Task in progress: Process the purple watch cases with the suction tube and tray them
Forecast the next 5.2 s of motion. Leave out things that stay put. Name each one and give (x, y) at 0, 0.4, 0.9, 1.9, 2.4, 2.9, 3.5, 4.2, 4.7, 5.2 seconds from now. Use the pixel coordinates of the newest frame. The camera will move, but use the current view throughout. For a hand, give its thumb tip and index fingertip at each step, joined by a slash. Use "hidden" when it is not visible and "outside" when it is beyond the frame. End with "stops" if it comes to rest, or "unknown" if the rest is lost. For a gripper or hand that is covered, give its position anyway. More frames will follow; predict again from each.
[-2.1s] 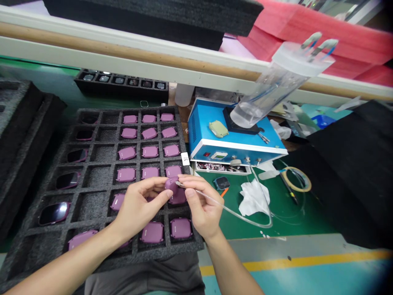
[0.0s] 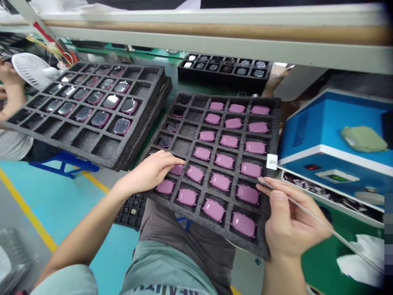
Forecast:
clear suction tube with metal tip: (341, 238) (338, 238) (351, 243) (354, 234) (354, 235) (361, 239) (361, 239) (355, 236) (358, 237) (347, 242)
purple watch case: (176, 169) (173, 161) stops
purple watch case: (153, 152) (157, 157) (244, 171) (256, 171) (257, 171) (261, 169) (262, 168) (260, 170) (264, 168) (256, 168)
left hand: (172, 165)/(183, 165) (148, 163)/(158, 160) (238, 173)/(242, 170) (256, 178)/(258, 173) (256, 179)/(258, 173) (258, 176)/(261, 172) (259, 176)/(261, 172) (256, 177)/(261, 173) (258, 176)/(261, 172) (250, 176)/(252, 169)
right hand: (272, 189)/(269, 187) (270, 190)/(267, 187) (280, 188)/(273, 183) (276, 184)/(274, 177) (276, 184)/(273, 177) (276, 181)/(271, 174) (277, 180)/(270, 174) (274, 182)/(268, 175) (277, 179)/(268, 174) (271, 187)/(268, 181)

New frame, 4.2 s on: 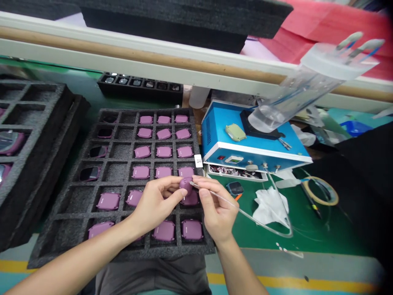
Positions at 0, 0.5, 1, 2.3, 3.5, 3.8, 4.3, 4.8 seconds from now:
clear suction tube with metal tip: (252, 218) (253, 218) (250, 225) (265, 217) (255, 220) (254, 219) stops
purple watch case: (186, 186) (188, 184) (182, 187) (119, 170) stops
purple watch case: (90, 173) (90, 173) (90, 173) hidden (185, 178) stops
right hand: (202, 190)/(196, 186) (202, 188)/(195, 185) (201, 195)/(197, 192) (211, 181)/(205, 178) (207, 190)/(203, 185) stops

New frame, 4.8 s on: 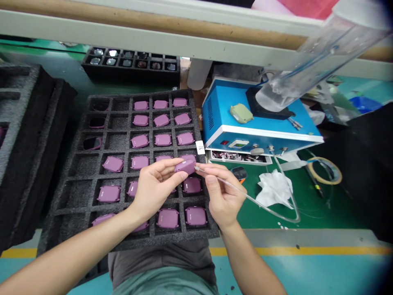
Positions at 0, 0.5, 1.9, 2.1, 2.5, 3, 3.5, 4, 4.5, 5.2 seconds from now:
clear suction tube with metal tip: (259, 204) (259, 203) (259, 203) (260, 203) (259, 202) (260, 203) (259, 203) (261, 213) (259, 215) (264, 215)
purple watch case: (185, 166) (186, 165) (185, 165) (185, 165) (185, 164) (184, 164) (184, 165) (170, 161) (116, 143) (116, 143)
purple watch case: (92, 143) (92, 143) (92, 143) (92, 143) (92, 143) (92, 143) (92, 143) (92, 143) (90, 151) (161, 157)
left hand: (192, 174)/(186, 162) (193, 171)/(184, 160) (191, 171)/(183, 160) (191, 171)/(183, 160) (192, 171)/(183, 160) (193, 170)/(183, 161) (193, 172)/(183, 161) (166, 159)/(165, 151) (87, 151)/(92, 136) (163, 155)/(162, 155)
right hand: (207, 177)/(202, 173) (206, 174)/(201, 170) (205, 174)/(199, 170) (205, 174)/(199, 171) (205, 174)/(199, 171) (205, 174)/(198, 171) (206, 174)/(199, 171) (206, 182)/(201, 179) (205, 186)/(200, 184) (209, 183)/(204, 179)

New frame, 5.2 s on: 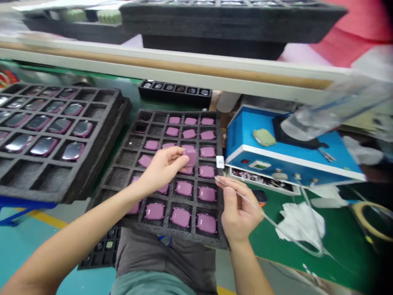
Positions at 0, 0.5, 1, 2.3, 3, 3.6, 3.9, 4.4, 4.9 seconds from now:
clear suction tube with metal tip: (276, 227) (272, 217) (268, 215) (269, 215) (272, 213) (268, 216) (270, 215) stops
purple watch case: (189, 157) (211, 173) stops
left hand: (190, 156)/(189, 157) (214, 179)/(213, 173) (215, 180)/(213, 175) (214, 179)/(211, 172) stops
right hand: (226, 188)/(222, 183) (226, 184)/(222, 179) (225, 184)/(222, 180) (224, 182)/(219, 178) stops

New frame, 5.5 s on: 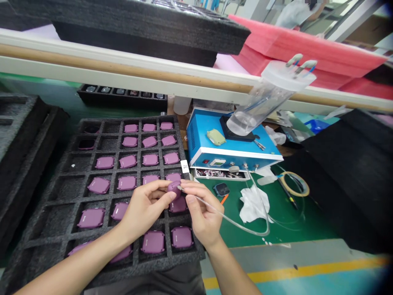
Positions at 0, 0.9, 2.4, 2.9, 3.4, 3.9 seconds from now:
clear suction tube with metal tip: (236, 224) (240, 236) (239, 227) (236, 224) stops
purple watch case: (174, 189) (108, 145) stops
purple watch case: (86, 144) (87, 151) (176, 187) (175, 188) stops
left hand: (179, 195)/(176, 187) (86, 153)/(94, 143) (180, 191)/(179, 182) (180, 195)/(181, 186) stops
right hand: (188, 195)/(181, 193) (188, 207)/(184, 205) (194, 198)/(189, 194) stops

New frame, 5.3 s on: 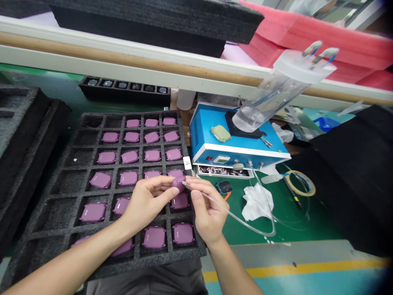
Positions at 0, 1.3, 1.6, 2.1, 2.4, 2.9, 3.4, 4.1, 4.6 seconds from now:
clear suction tube with metal tip: (239, 220) (240, 221) (240, 221) (244, 232) (245, 235) (243, 233) (247, 231) (248, 228) (242, 222)
purple watch case: (179, 183) (179, 184) (179, 184) (175, 177) (146, 154) (114, 128) stops
purple watch case: (93, 123) (93, 123) (93, 123) (93, 123) (95, 126) (97, 130) (122, 146) (181, 185) (180, 186)
left hand: (182, 190)/(178, 181) (180, 190)/(178, 181) (180, 189)/(178, 181) (168, 179)/(175, 173) unknown
right hand: (193, 192)/(188, 188) (193, 190)/(187, 187) (193, 192)/(188, 189) (194, 199)/(191, 195) (194, 202)/(188, 200) (191, 202)/(186, 199) (189, 200)/(184, 196) (197, 193)/(191, 190) (196, 192)/(192, 189)

